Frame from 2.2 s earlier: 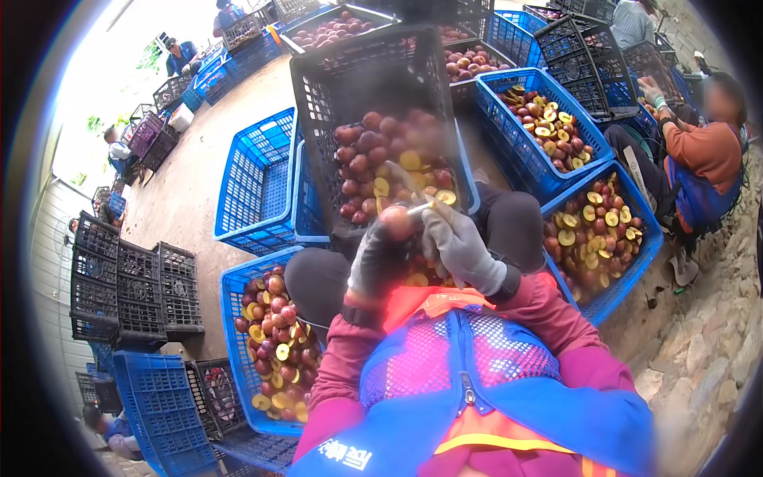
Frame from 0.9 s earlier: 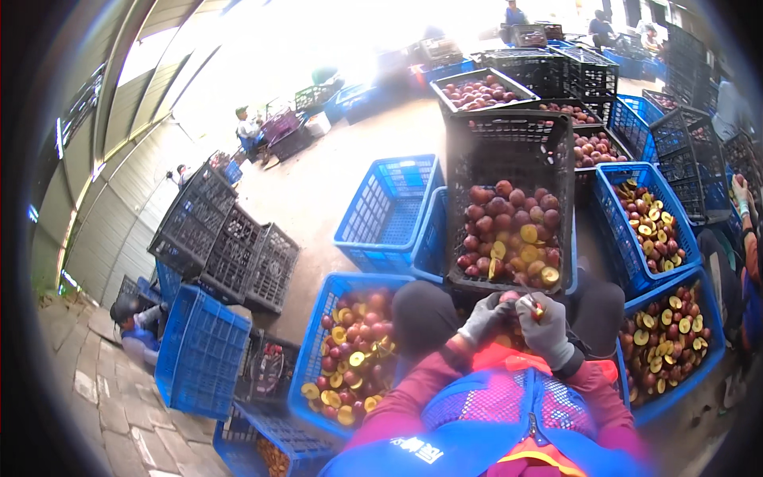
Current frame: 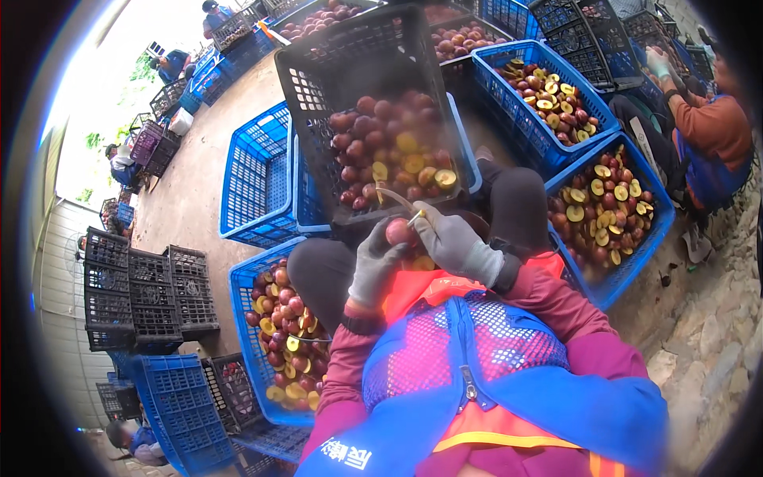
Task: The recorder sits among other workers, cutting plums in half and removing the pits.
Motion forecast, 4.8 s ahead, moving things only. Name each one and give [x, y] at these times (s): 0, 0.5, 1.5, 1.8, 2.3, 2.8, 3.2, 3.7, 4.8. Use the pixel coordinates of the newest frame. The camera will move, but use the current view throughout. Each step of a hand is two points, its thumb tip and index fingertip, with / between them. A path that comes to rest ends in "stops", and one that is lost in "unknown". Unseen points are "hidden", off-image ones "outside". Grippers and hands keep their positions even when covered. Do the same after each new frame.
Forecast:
red-handled curved knife: [414, 212] [420, 223] [409, 221] [413, 248] [404, 249] [409, 255] [433, 207] [405, 242] [408, 260]
red plum: [401, 233] [411, 240] [369, 230] [375, 232] [370, 225] [376, 234] [372, 231] [401, 253] [400, 257]
left hand: [409, 245]/[403, 219] [421, 250]/[410, 227] [379, 237]/[373, 214] [384, 244]/[374, 219] [357, 226]/[373, 214] [367, 235]/[380, 234] [350, 227]/[385, 217] [391, 231]/[413, 236] [406, 252]/[410, 260]
right hand: [420, 224]/[417, 206] [428, 239]/[431, 221] [418, 239]/[414, 225] [412, 258]/[412, 248] [404, 264]/[409, 253] [412, 263]/[407, 233] [417, 225]/[417, 187] [390, 254]/[405, 244] [393, 263]/[412, 255]

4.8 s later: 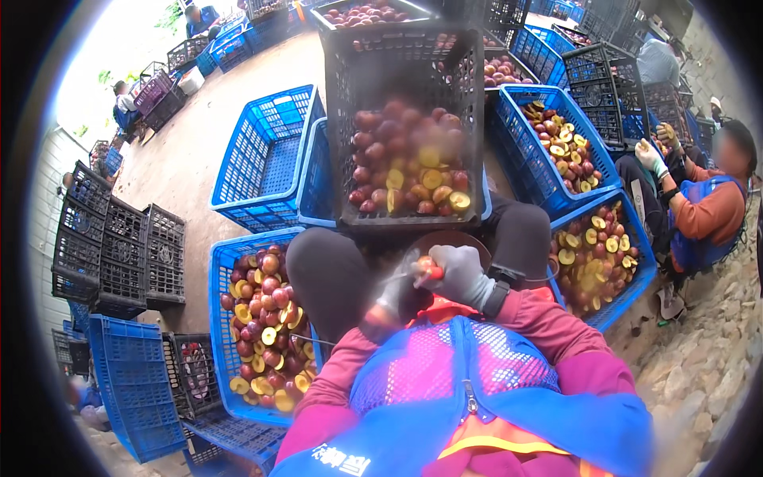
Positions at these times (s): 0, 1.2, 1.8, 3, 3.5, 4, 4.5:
red-handled curved knife: [433, 271] [478, 212] [479, 189] [512, 205] [496, 199] [472, 189] [459, 230]
red plum: [423, 266] [421, 247] [332, 225] hidden hidden hidden hidden
red plum: hidden hidden hidden hidden hidden [447, 193] [442, 245]
left hand: [429, 262]/[430, 270] [433, 256]/[431, 237] [353, 236]/[343, 224] [379, 157]/[375, 156] [394, 184]/[387, 178] [439, 193]/[449, 179] [438, 246]/[448, 233]
right hand: [417, 270]/[437, 266] [455, 216]/[447, 226] [463, 194]/[448, 201] [502, 212]/[501, 214] [496, 212]/[492, 210] [480, 205]/[467, 192] [464, 241]/[451, 243]

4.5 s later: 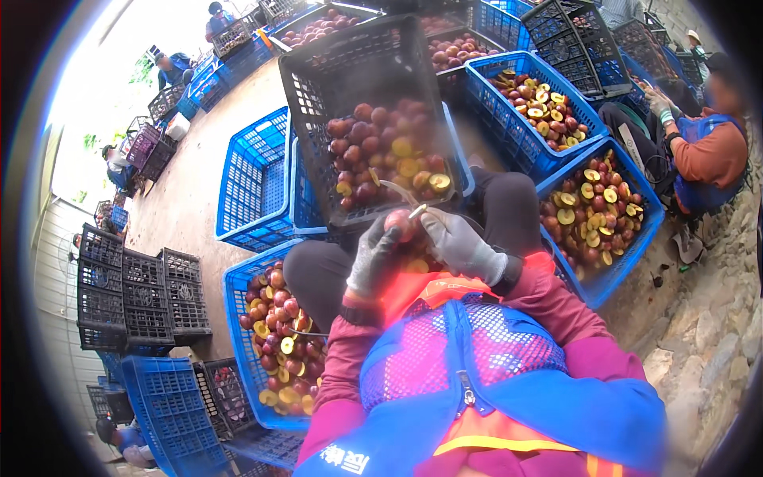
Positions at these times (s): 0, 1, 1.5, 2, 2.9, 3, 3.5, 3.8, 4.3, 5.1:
red-handled curved knife: [417, 209] [405, 225] [405, 235] [405, 248] [424, 223] [426, 226] [418, 246] [426, 228] [436, 203] [481, 218]
red plum: [401, 225] [356, 214] [379, 223] [373, 228] [408, 236] [410, 240] [418, 262] [427, 284] [372, 245] [314, 244]
left hand: [394, 227]/[408, 213] [338, 219]/[357, 204] [372, 228]/[382, 213] [367, 223]/[367, 216] [389, 229]/[402, 232] [391, 234]/[402, 236] [423, 265]/[429, 260] [438, 311]/[442, 286] [387, 251]/[390, 251] [394, 185]/[380, 184]
right hand: [423, 218]/[414, 222] [411, 241]/[410, 236] [409, 247]/[418, 247] [407, 258]/[420, 255] [404, 245]/[405, 229] [405, 249]/[407, 236] [408, 270]/[428, 259] [419, 296]/[430, 274] [406, 155]/[402, 167] [471, 198]/[458, 214]

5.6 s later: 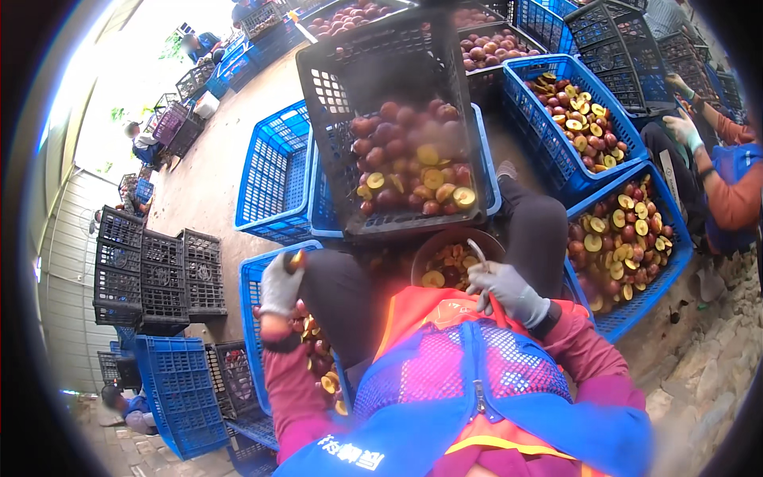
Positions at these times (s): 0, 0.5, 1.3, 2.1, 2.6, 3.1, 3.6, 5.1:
red-handled curved knife: [486, 270] [463, 246] [414, 208] [429, 238] [437, 235] [436, 280] [427, 279] [423, 273]
red plum: hidden hidden [384, 220] [415, 249] [385, 256] [401, 266] [395, 259] hidden
left hand: [308, 262]/[294, 251] [383, 160]/[373, 149] [383, 216]/[400, 196] [431, 256]/[424, 233] [390, 262]/[387, 225] [400, 279]/[402, 242] [393, 261]/[401, 243] [426, 270]/[442, 279]
right hand: [475, 271]/[472, 276] [466, 253]/[458, 254] [421, 219]/[410, 195] [429, 251]/[435, 230] [445, 256]/[446, 239] [429, 288]/[432, 277] [424, 291]/[434, 281] [424, 285]/[446, 281]

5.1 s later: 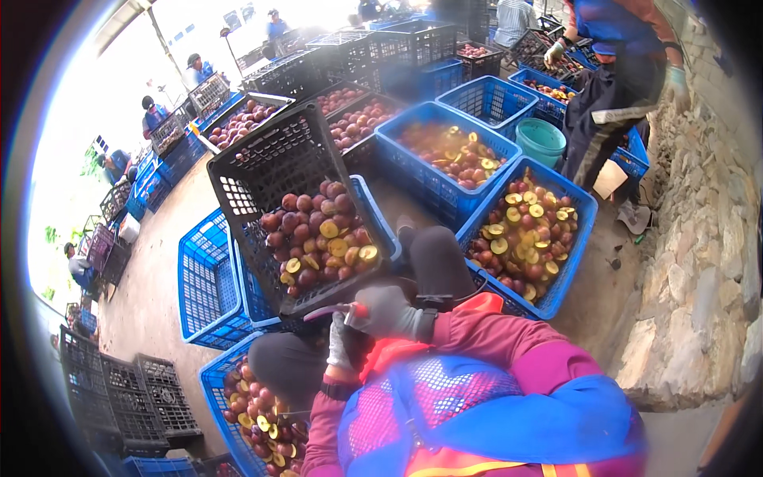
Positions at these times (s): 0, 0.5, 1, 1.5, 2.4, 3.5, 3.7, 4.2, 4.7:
red-handled curved knife: [343, 309] [362, 266] [333, 234] [382, 241] [407, 229] [333, 247] [336, 262] [333, 278] [350, 279]
red plum: hidden [331, 315] [269, 331] hidden hidden hidden hidden hidden hidden
red plum: hidden hidden hidden hidden hidden [312, 266] [318, 280] [318, 298] [344, 298]
left hand: [347, 309]/[363, 313] [336, 309]/[338, 297] [277, 332]/[277, 331] [368, 317]/[366, 302] [378, 286]/[379, 281] [305, 273]/[313, 258] [308, 287]/[321, 272] [308, 302]/[328, 287] [340, 297]/[356, 299]
right hand: [347, 317]/[364, 310] [349, 275]/[341, 282] [329, 244]/[330, 246] [370, 252]/[369, 260] [395, 236]/[389, 245] [339, 255]/[332, 262] [339, 269]/[331, 274] [337, 287]/[330, 278] [356, 293]/[358, 274]

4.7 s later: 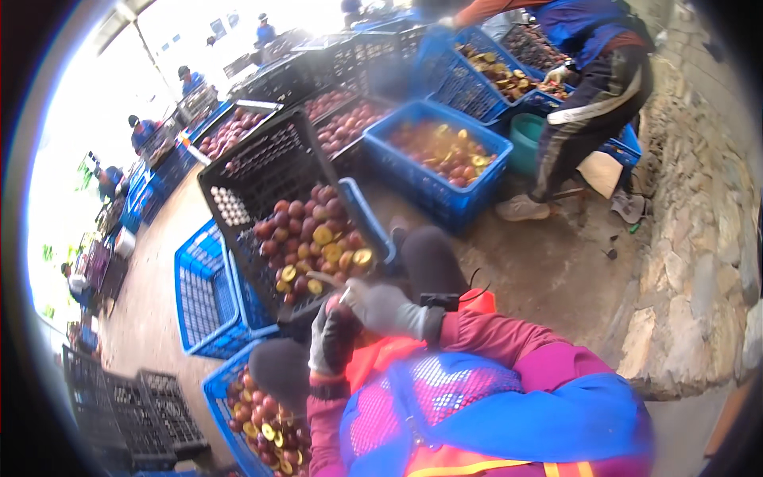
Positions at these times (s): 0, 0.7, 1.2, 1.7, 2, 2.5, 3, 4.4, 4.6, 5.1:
red-handled curved knife: [342, 286] [359, 282] [328, 320] [327, 325] [334, 330] [333, 336] [337, 278] [334, 305] [334, 316] [345, 329]
red plum: [336, 306] [290, 312] [293, 316] [308, 315] [302, 322] [297, 328] [320, 297] [330, 313] [332, 321] [348, 337]
left hand: [332, 306]/[349, 306] [305, 310]/[286, 289] [289, 326]/[293, 308] [301, 321]/[298, 307] [294, 321]/[296, 311] [284, 326]/[304, 321] [321, 302]/[320, 291] [314, 308]/[343, 321] [347, 332]/[350, 328] [366, 350]/[366, 336]
right hand: [349, 300]/[350, 281] [365, 290]/[365, 280] [331, 330]/[328, 320] [330, 338]/[337, 331] [338, 341]/[348, 333] [341, 346]/[344, 336] [330, 298]/[326, 290] [323, 320]/[332, 309] [325, 328]/[336, 316] [341, 335]/[347, 323]

